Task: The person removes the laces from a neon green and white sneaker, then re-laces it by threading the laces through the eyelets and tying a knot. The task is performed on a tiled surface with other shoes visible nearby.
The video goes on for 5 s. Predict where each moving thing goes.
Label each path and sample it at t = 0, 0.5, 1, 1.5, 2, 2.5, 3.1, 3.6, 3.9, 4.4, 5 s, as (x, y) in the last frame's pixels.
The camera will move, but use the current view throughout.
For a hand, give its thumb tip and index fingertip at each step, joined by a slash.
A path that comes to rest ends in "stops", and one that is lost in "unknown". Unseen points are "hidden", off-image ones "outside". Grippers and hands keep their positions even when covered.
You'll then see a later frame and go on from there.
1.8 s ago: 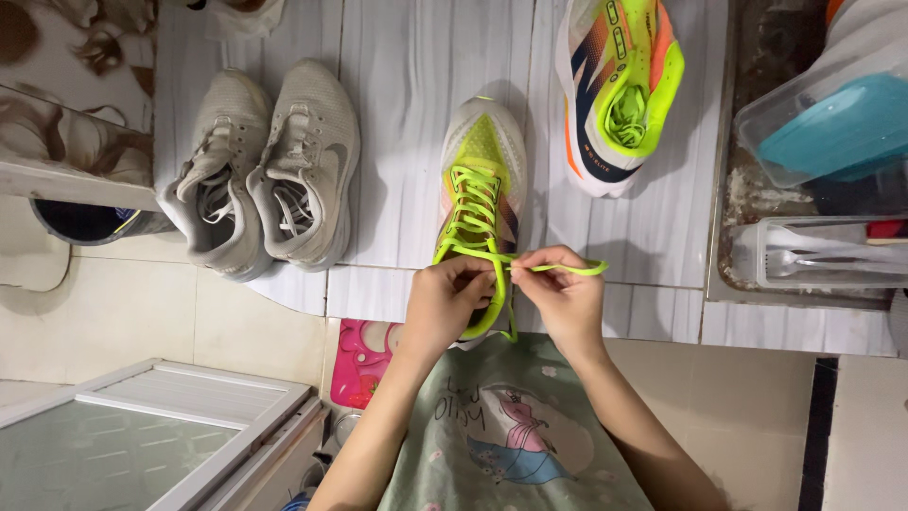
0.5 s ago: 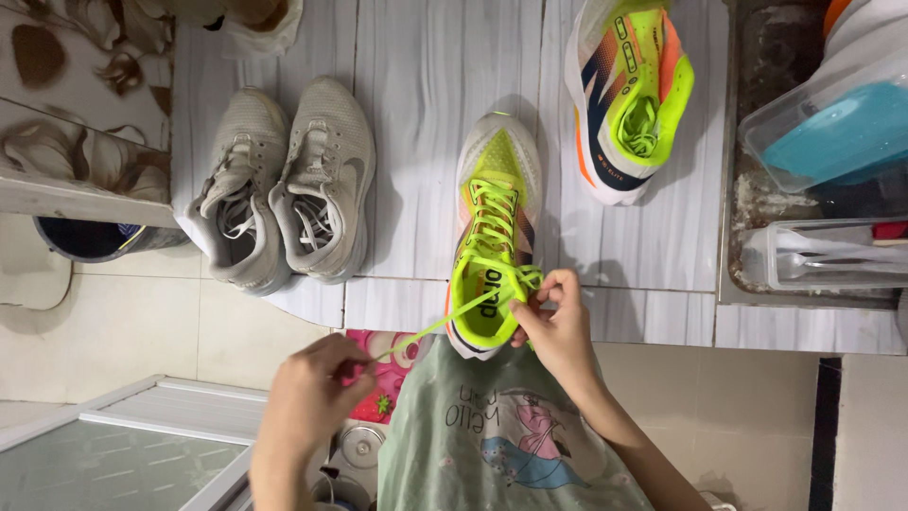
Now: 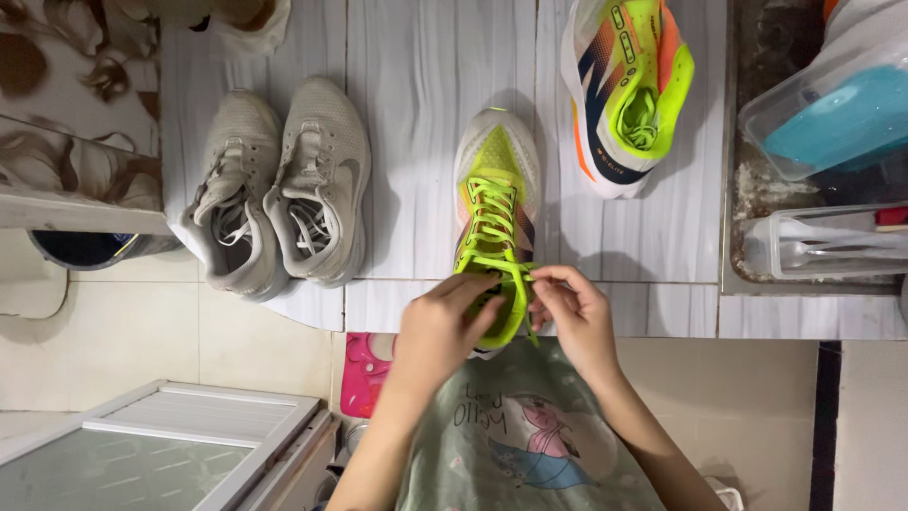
neon green shoelace: (494, 244) (498, 246) (494, 243) (500, 236) (500, 235) (505, 227) (487, 238) stops
left hand: (497, 305)/(492, 281) (512, 285)/(512, 275) (516, 295)/(512, 282) (511, 306)/(506, 302) (503, 285)/(491, 279) (513, 266)/(523, 247) (471, 261)/(468, 254) (501, 284)/(497, 266) (505, 284)/(499, 272) (505, 279)/(500, 274) (503, 270)/(506, 283)
right hand: (540, 289)/(534, 280) (539, 280)/(538, 265) (536, 269)/(539, 257) (530, 285)/(539, 275) (526, 276)/(527, 265) (518, 275)/(526, 262) (513, 267)/(516, 247) (518, 263)/(517, 261) (519, 261)/(518, 267) (509, 260)/(523, 265) (523, 263)/(521, 262)

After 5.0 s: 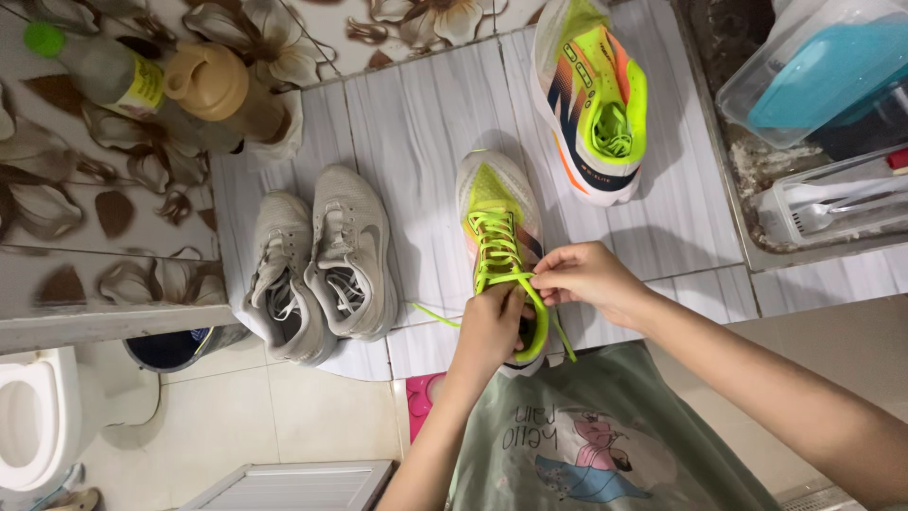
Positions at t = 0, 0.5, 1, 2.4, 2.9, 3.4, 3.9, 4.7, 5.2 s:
neon green and white sneaker: (501, 255) (504, 253) (506, 250) (510, 247) (508, 248) (511, 253) (512, 248) (528, 246) (527, 246)
left hand: (520, 289)/(527, 301) (528, 290)/(530, 295) (526, 298)/(523, 295) (513, 321)/(510, 315) (501, 287)/(497, 271) (509, 292)/(505, 276) (557, 309)/(532, 317) (532, 307)/(519, 300) (529, 308)/(495, 313)
right hand: (539, 279)/(538, 279) (538, 276)/(538, 270) (544, 287)/(547, 277) (543, 301)/(544, 282) (542, 290)/(536, 279) (542, 295)/(542, 288) (553, 301)/(546, 293) (532, 295)/(523, 281) (526, 296)/(527, 284)

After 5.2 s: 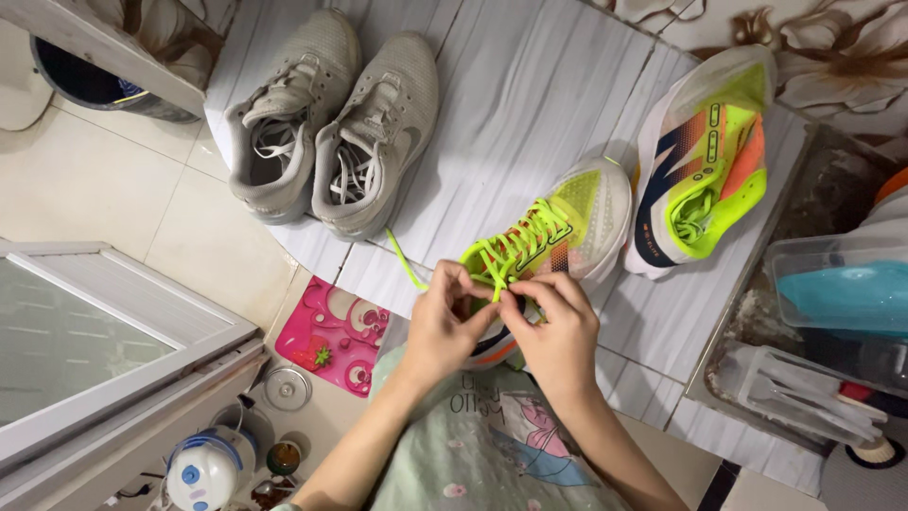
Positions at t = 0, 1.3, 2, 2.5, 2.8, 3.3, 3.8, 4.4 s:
neon green and white sneaker: (539, 250) (542, 243) (548, 245) (551, 246) (556, 242) (548, 244) (549, 244) (563, 236)
neon green shoelace: (514, 255) (536, 258) (540, 259) (543, 259) (548, 259) (537, 263) stops
left hand: (498, 303)/(465, 288) (536, 305)/(531, 301) (535, 316)/(528, 315) (542, 301)/(535, 317) (551, 300)/(545, 326) (535, 314)/(527, 313) (500, 323)/(481, 323) (520, 278)/(525, 251)
right hand: (508, 294)/(517, 285) (555, 317)/(555, 302) (562, 319)/(564, 302) (566, 313)/(565, 301) (577, 305)/(576, 296) (545, 329)/(559, 332) (569, 319)/(582, 304) (622, 320)/(615, 313)

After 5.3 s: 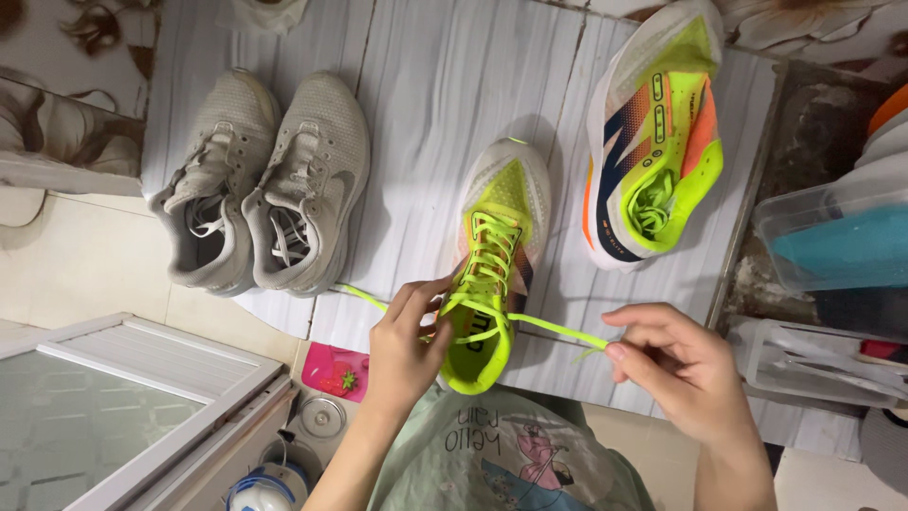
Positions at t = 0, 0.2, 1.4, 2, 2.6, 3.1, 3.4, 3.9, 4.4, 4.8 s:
neon green shoelace: (491, 290) (488, 290) (486, 286) (485, 290) (483, 295) (488, 288) (476, 319) (483, 303) (490, 278) (493, 278)
left hand: (446, 318)/(448, 283) (448, 320)/(447, 291) (460, 314)/(448, 304) (455, 321)/(449, 299) (445, 325)/(440, 304) (478, 356)/(491, 339) (358, 327)/(393, 319) (386, 352)/(377, 302) (473, 337)/(486, 305) (490, 321)/(479, 306)
right hand: (617, 352)/(609, 321) (574, 358)/(573, 326) (541, 347)/(538, 330) (539, 348)/(533, 330) (554, 365)/(552, 346) (433, 459)/(410, 442) (463, 445)/(458, 415) (503, 337)/(512, 329) (509, 340)/(523, 333) (513, 334)/(520, 322)

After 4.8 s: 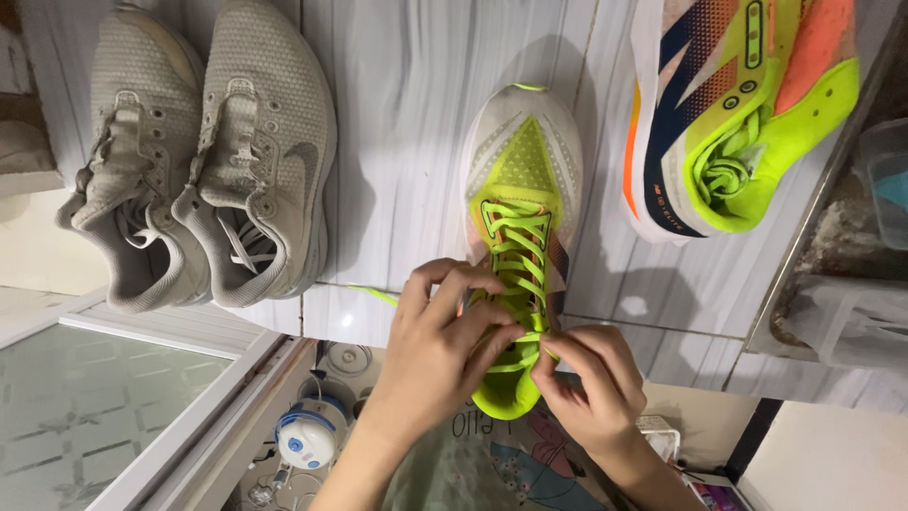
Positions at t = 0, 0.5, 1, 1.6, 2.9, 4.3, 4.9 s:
neon green and white sneaker: (519, 247) (515, 249) (513, 256) (504, 262) (476, 286) stops
neon green shoelace: (518, 278) (514, 274) (509, 284) (507, 303) (490, 328) (459, 321) (473, 303)
left hand: (519, 340)/(504, 324) (516, 324)/(501, 315) (498, 341)/(470, 338) (471, 362)/(468, 354) (465, 376)/(460, 369) (396, 404)/(409, 389) (422, 337)/(431, 323)
right hand: (546, 340)/(555, 333) (548, 335)/(548, 331) (524, 341)/(524, 341) (554, 368)/(563, 367) (446, 377)/(454, 369) (435, 379)/(445, 362) (475, 341)/(484, 319)

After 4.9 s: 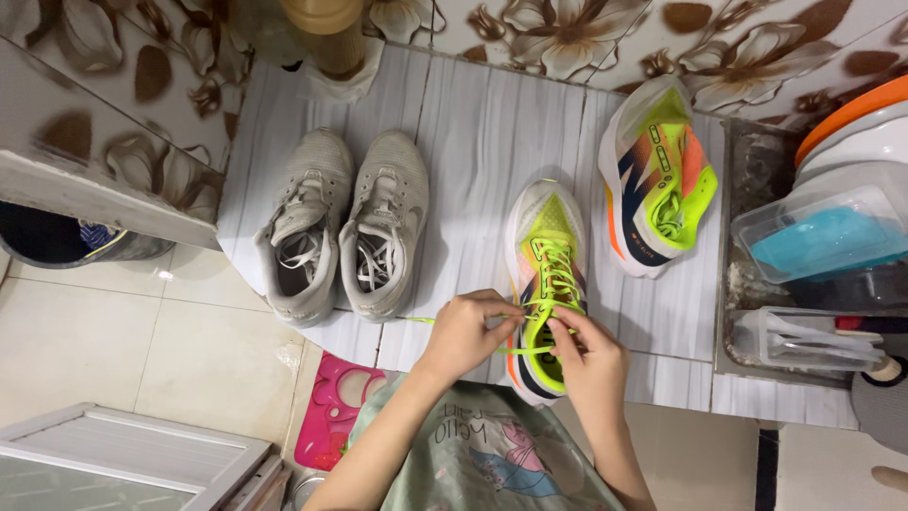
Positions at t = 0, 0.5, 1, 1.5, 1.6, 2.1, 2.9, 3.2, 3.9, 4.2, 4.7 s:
neon green and white sneaker: (546, 284) (550, 283) (552, 283) (555, 283) (556, 285) (555, 285) (557, 284) (560, 280) (565, 269) stops
left hand: (515, 323)/(519, 314) (523, 318)/(522, 312) (532, 323)/(535, 308) (536, 329)/(526, 316) (536, 329)/(525, 316) (543, 335)/(521, 324) (540, 335)/(526, 312) (535, 321)/(536, 314) (545, 327)/(551, 301) (540, 324)/(544, 303) (541, 323)/(540, 310)
right hand: (552, 324)/(556, 311) (550, 331)/(550, 316) (552, 325)/(554, 313) (608, 370)/(607, 353) (644, 382)/(642, 365) (561, 339)/(569, 321) (614, 382)/(613, 367) (576, 318)/(577, 301) (572, 349)/(593, 328) (583, 359)/(601, 353) (586, 361)/(600, 356)

